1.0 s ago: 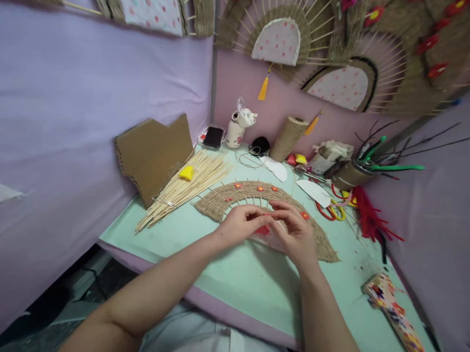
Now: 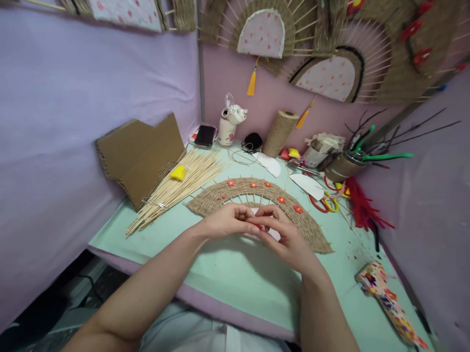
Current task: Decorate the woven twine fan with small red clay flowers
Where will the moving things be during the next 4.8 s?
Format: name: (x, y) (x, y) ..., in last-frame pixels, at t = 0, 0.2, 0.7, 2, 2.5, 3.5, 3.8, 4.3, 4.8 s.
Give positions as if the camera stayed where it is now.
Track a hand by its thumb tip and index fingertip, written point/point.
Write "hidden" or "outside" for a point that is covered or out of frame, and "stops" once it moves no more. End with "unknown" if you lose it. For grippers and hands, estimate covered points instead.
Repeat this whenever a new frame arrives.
small red clay petal: (254, 219) (254, 219) hidden hidden hidden (235, 200) hidden hidden hidden
left hand: (264, 232)/(258, 225) (263, 227)/(257, 224) (261, 219)/(255, 223) (252, 216)/(253, 214) (251, 217)/(252, 216) (237, 192)/(244, 190) (220, 178)/(237, 178) (210, 174)/(241, 176) (205, 175)/(235, 176)
right hand: (258, 229)/(247, 221) (260, 224)/(253, 222) (259, 221)/(254, 224) (267, 223)/(265, 223) (266, 224)/(263, 226) (273, 209)/(262, 208) (232, 207)/(231, 189) (222, 219)/(227, 187) (211, 239)/(211, 202)

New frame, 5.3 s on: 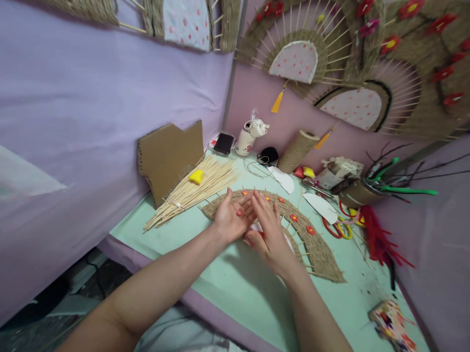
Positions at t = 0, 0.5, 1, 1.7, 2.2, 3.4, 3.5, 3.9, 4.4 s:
small red clay petal: (239, 212) hidden hidden (255, 214) (263, 188) (250, 187) (250, 188) (248, 187) hidden
left hand: (232, 187)/(255, 192) (227, 182)/(254, 186) (225, 181)/(253, 184) (242, 185)/(259, 191) (263, 183)/(258, 185) (254, 188)/(247, 186) (254, 189)/(248, 187) (252, 188)/(245, 186) (241, 177)/(238, 174)
right hand: (245, 231)/(251, 196) (235, 235)/(240, 205) (235, 238)/(237, 209) (257, 216)/(252, 213) (263, 188)/(263, 187) (252, 190)/(250, 191) (252, 190)/(250, 192) (252, 195)/(251, 198) (237, 205)/(234, 206)

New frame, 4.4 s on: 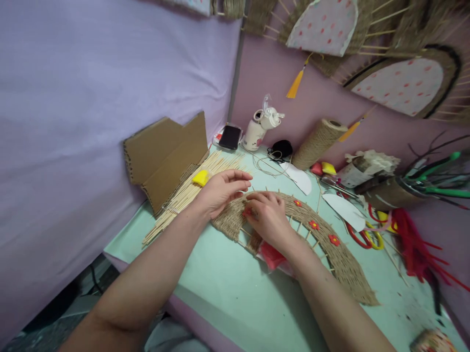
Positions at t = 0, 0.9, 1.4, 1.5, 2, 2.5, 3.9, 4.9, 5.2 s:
small red clay petal: hidden hidden hidden hidden (254, 189) hidden hidden (247, 202) (247, 203)
small red clay petal: hidden hidden (247, 210) (253, 212) (289, 225) (299, 228) (311, 241) stops
left hand: (255, 184)/(250, 179) (254, 185)/(251, 182) (254, 184)/(251, 180) (256, 182)/(250, 183) (258, 192)/(255, 183) (258, 192)/(256, 179) (256, 194)/(257, 190) (247, 205)/(256, 200) (248, 205)/(255, 201)
right hand: (248, 212)/(245, 213) (245, 211)/(243, 213) (250, 211)/(247, 211) (256, 213)/(255, 213) (291, 226)/(290, 227) (301, 229)/(300, 229) (313, 244)/(312, 244) (314, 249)/(313, 245) (315, 249)/(313, 245)

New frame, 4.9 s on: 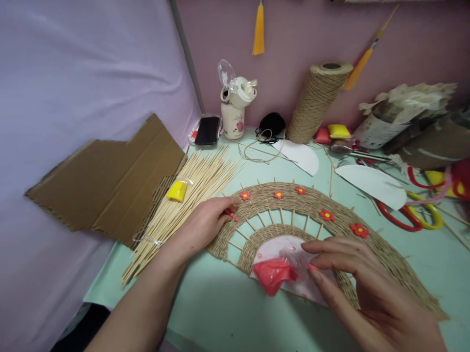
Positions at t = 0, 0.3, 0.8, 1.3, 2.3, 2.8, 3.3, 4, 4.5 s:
left hand: (231, 213)/(242, 204) (232, 213)/(242, 205) (232, 211)/(241, 205) (232, 212)/(241, 205) (233, 211)/(241, 206) (282, 255)/(285, 254) (317, 257)/(301, 253) (290, 240)/(289, 253) (284, 239)/(292, 217)
right hand: (317, 274)/(313, 269) (318, 273)/(313, 268) (318, 273)/(313, 268) (314, 273)/(310, 268) (310, 271)/(308, 265) (312, 269)/(309, 271) (322, 271)/(323, 251) (323, 264)/(312, 260) (297, 253)/(286, 251)

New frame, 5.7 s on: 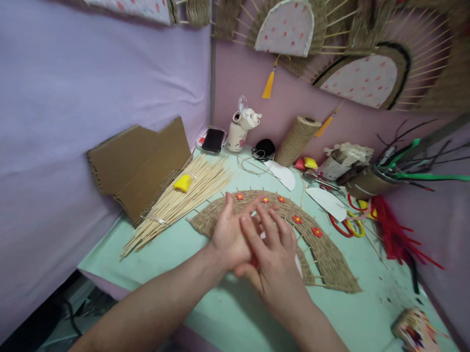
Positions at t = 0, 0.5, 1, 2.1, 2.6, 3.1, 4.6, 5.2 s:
small red clay petal: hidden (251, 228) (248, 237) (225, 207) (226, 208) (226, 209) (230, 208) (230, 209)
left hand: (229, 188)/(263, 193) (228, 187)/(261, 191) (232, 186)/(262, 193) (225, 209)/(231, 196) (226, 211)/(230, 193) (225, 211)/(229, 193) (228, 207)/(236, 196) (229, 208)/(237, 196)
right hand: (233, 270)/(244, 221) (237, 267)/(247, 221) (255, 240)/(246, 234) (286, 240)/(282, 233) (286, 240)/(282, 235) (284, 241)/(278, 236) stops

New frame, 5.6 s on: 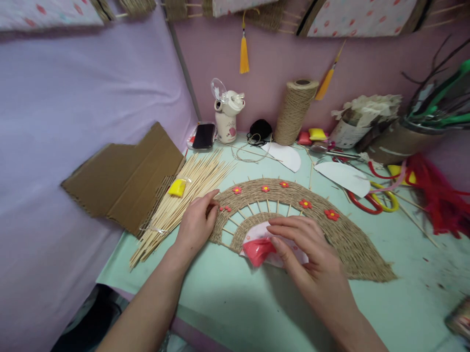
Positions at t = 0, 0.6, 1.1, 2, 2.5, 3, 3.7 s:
red clay in clear plastic bag: (258, 250) (258, 250) (258, 250) (266, 235) (267, 237) (263, 245) (268, 242)
left hand: (216, 206)/(220, 191) (217, 209)/(221, 192) (218, 209)/(222, 192) (255, 235)/(273, 222) (258, 234)/(273, 227) (270, 246)/(274, 246) (265, 243)/(273, 232)
right hand: (277, 239)/(267, 233) (276, 240)/(267, 233) (275, 238)/(267, 234) (298, 235)/(291, 231) (284, 239)/(269, 232) (273, 246)/(266, 245) (282, 250)/(280, 254)

